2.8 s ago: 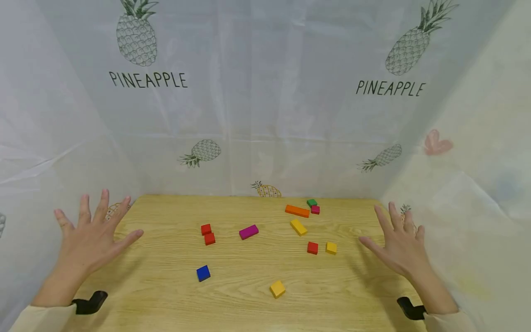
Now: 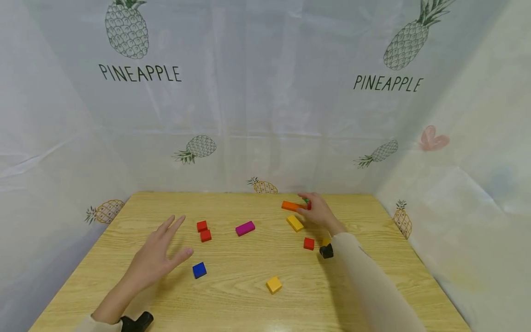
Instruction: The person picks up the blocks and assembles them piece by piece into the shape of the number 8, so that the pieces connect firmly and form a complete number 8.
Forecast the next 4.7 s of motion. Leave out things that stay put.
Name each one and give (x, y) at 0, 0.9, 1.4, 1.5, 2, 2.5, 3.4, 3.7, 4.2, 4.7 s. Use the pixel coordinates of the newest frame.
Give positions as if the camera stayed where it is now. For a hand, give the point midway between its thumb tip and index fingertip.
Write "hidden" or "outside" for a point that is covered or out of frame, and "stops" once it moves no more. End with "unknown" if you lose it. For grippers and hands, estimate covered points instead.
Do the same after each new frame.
long orange block: (294, 207) (294, 207) (293, 207) (293, 207) (294, 206) (293, 207) (295, 203) (292, 202) (288, 206) (283, 218)
left hand: (186, 235) (198, 263) (201, 268) (202, 270) (199, 274) stops
right hand: (300, 204) (300, 209) (301, 209) (301, 209) (301, 210) (301, 211) (303, 206) (300, 205) (296, 210) (291, 221)

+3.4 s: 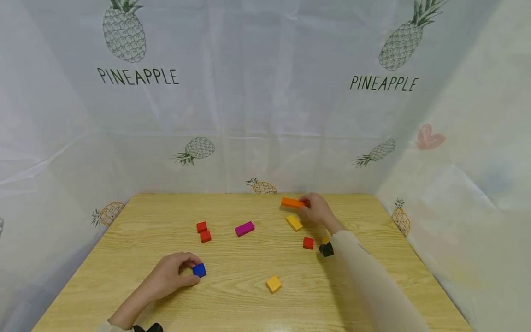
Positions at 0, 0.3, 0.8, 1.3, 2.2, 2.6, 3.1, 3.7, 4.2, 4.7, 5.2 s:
long orange block: (293, 203) (290, 202) (286, 205) (281, 218) (273, 242) (270, 248) (269, 253) stops
right hand: (302, 206) (299, 205) (294, 210) (289, 221) (281, 246) (278, 251) (278, 256) stops

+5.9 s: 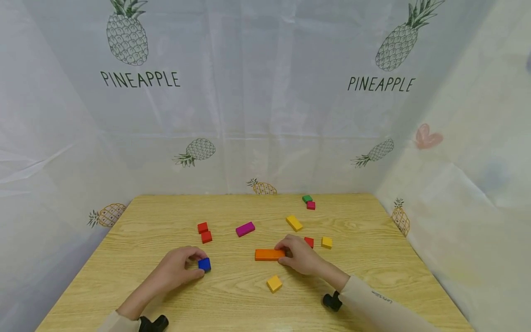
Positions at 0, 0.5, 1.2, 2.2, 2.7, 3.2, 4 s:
blue square block: (204, 265) (218, 253) (239, 242) (249, 244) stops
left hand: (205, 270) (218, 257) (239, 247) (251, 248) stops

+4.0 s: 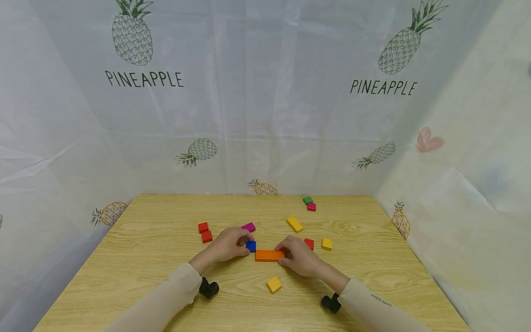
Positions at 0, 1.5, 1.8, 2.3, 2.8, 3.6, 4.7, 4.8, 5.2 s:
red square block: (207, 237) (207, 237) (207, 237) (207, 237) (207, 237) (207, 238) (217, 243) (217, 243) (222, 246)
left hand: (252, 250) (215, 235) (209, 235) (206, 239) (206, 242) (207, 243) (218, 248) (218, 248) (223, 252)

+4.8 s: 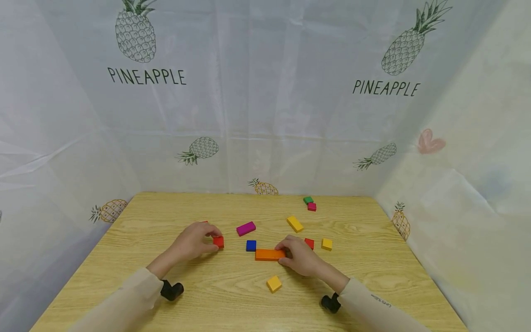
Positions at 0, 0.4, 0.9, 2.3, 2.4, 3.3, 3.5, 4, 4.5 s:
red square block: (218, 242) (223, 244) (231, 250) (248, 263) stops
left hand: (219, 247) (223, 250) (232, 255) (250, 267) stops

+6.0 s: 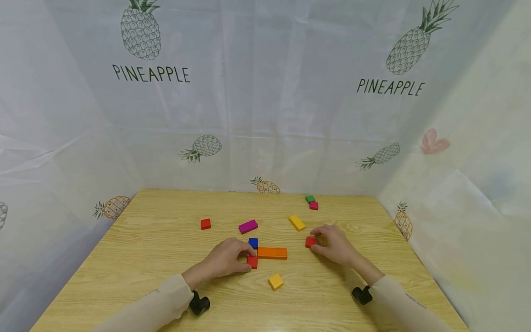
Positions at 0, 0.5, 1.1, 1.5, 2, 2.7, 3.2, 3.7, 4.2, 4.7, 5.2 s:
red square block: (311, 243) (310, 242) (309, 241) (304, 242) (296, 241) (291, 242) stops
right hand: (314, 245) (313, 247) (312, 246) (306, 246) (298, 246) (293, 246) stops

